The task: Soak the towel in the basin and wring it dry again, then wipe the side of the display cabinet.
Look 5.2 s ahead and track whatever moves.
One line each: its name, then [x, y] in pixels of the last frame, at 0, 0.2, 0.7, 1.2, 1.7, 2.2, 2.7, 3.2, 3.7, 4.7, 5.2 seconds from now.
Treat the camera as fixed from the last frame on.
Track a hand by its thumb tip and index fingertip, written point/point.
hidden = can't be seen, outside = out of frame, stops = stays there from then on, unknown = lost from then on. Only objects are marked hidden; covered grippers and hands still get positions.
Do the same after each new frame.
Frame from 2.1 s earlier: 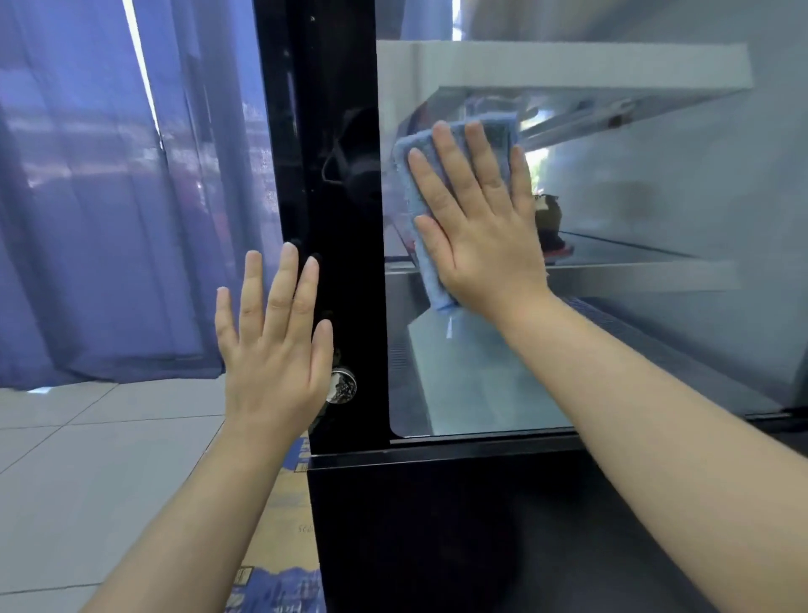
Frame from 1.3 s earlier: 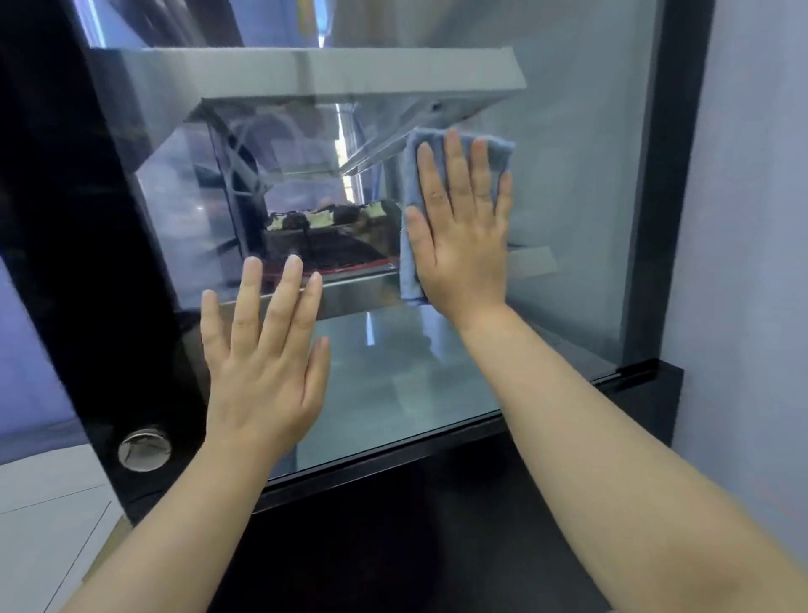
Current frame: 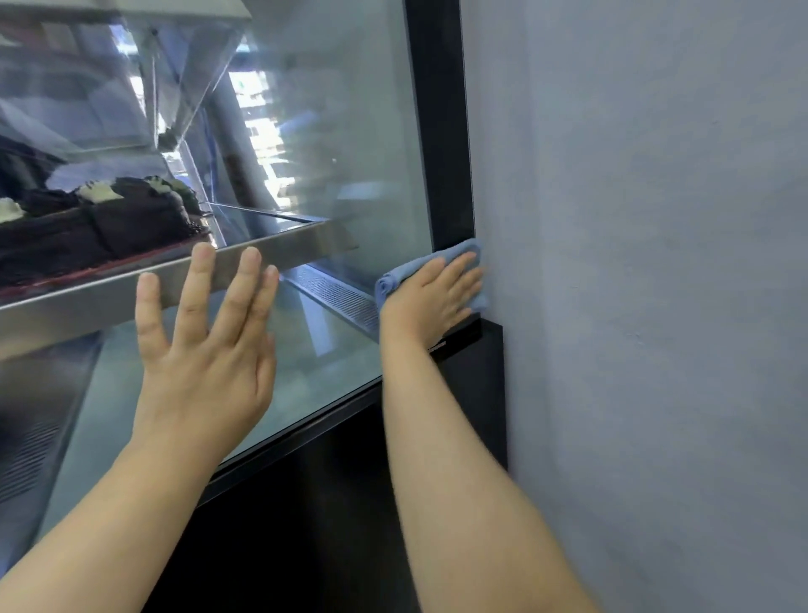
blue towel: [429, 281] [404, 311] [327, 346] [225, 381] outside outside outside outside outside hidden outside
left hand: [255, 325]/[253, 261] [256, 324]/[254, 260] [132, 406]/[124, 339] outside outside outside outside unknown
right hand: [443, 265]/[473, 258] [411, 298]/[447, 287] [330, 323]/[380, 312] [209, 368]/[279, 336] outside outside outside outside outside unknown

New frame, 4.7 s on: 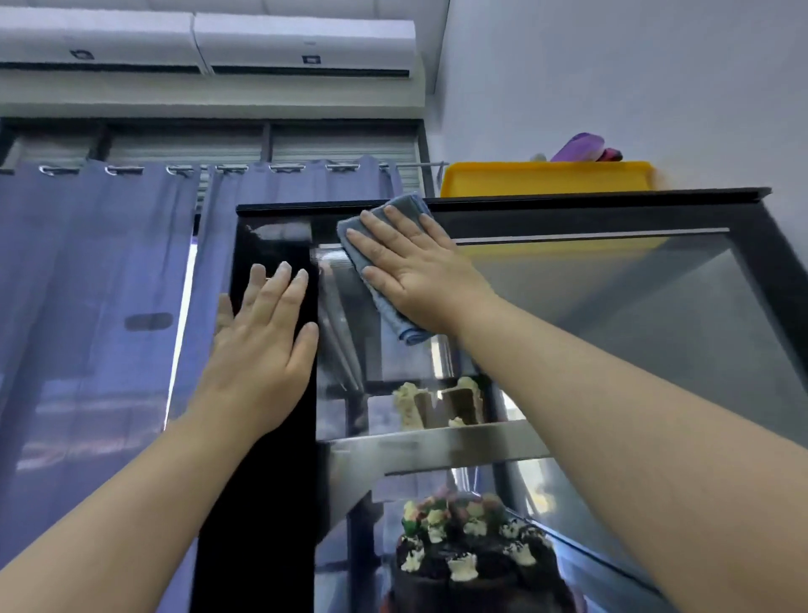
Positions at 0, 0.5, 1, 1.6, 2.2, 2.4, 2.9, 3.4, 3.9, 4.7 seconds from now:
blue towel: [394, 259] [599, 250] outside [434, 335] [410, 484] [544, 368] [533, 466] outside outside outside
left hand: [310, 322]/[302, 263] [576, 332]/[553, 269] [596, 337]/[575, 281] [299, 417]/[288, 355] [303, 535]/[298, 452] [304, 542]/[299, 457] outside/[275, 612] outside outside outside
right hand: [368, 262]/[351, 219] [581, 241]/[569, 203] [807, 328]/outside [387, 337]/[381, 285] [376, 511]/[357, 447] [501, 358]/[514, 307] [482, 460]/[501, 398] outside/[428, 607] outside outside

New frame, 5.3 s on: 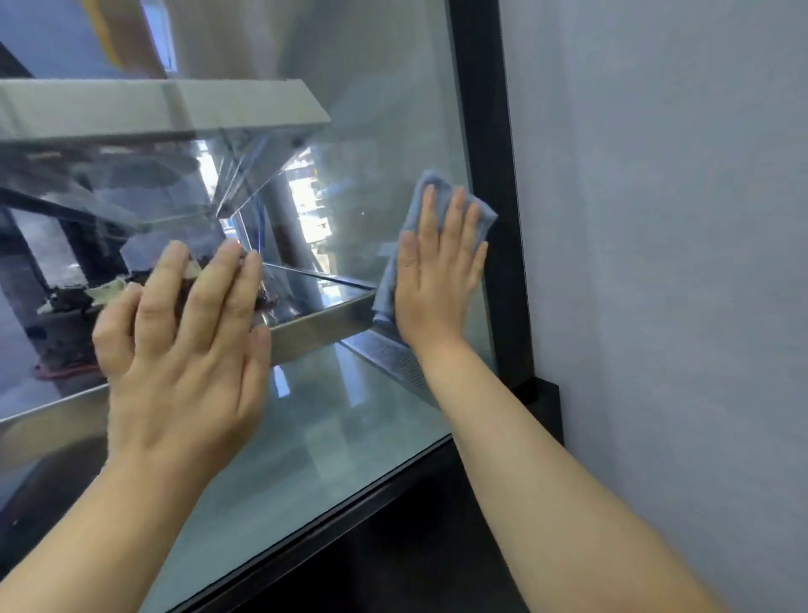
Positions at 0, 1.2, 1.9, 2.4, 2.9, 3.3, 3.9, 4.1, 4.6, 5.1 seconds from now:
blue towel: [432, 250] outside [456, 38] [319, 462] [332, 521] [338, 563] [500, 438] [536, 416] [376, 530] outside
left hand: [250, 319]/[239, 249] outside [94, 137]/[86, 52] [174, 387]/[176, 329] [253, 484]/[264, 473] [282, 556]/[275, 561] [460, 472]/[478, 477] [497, 468]/[518, 466] [329, 545]/[348, 523] outside
right hand: [415, 234]/[440, 192] outside [439, 11]/outside [285, 495]/[277, 430] [368, 436]/[354, 428] [350, 518]/[356, 517] [523, 427]/[496, 416] [551, 395]/[527, 390] [406, 499]/[386, 493] outside

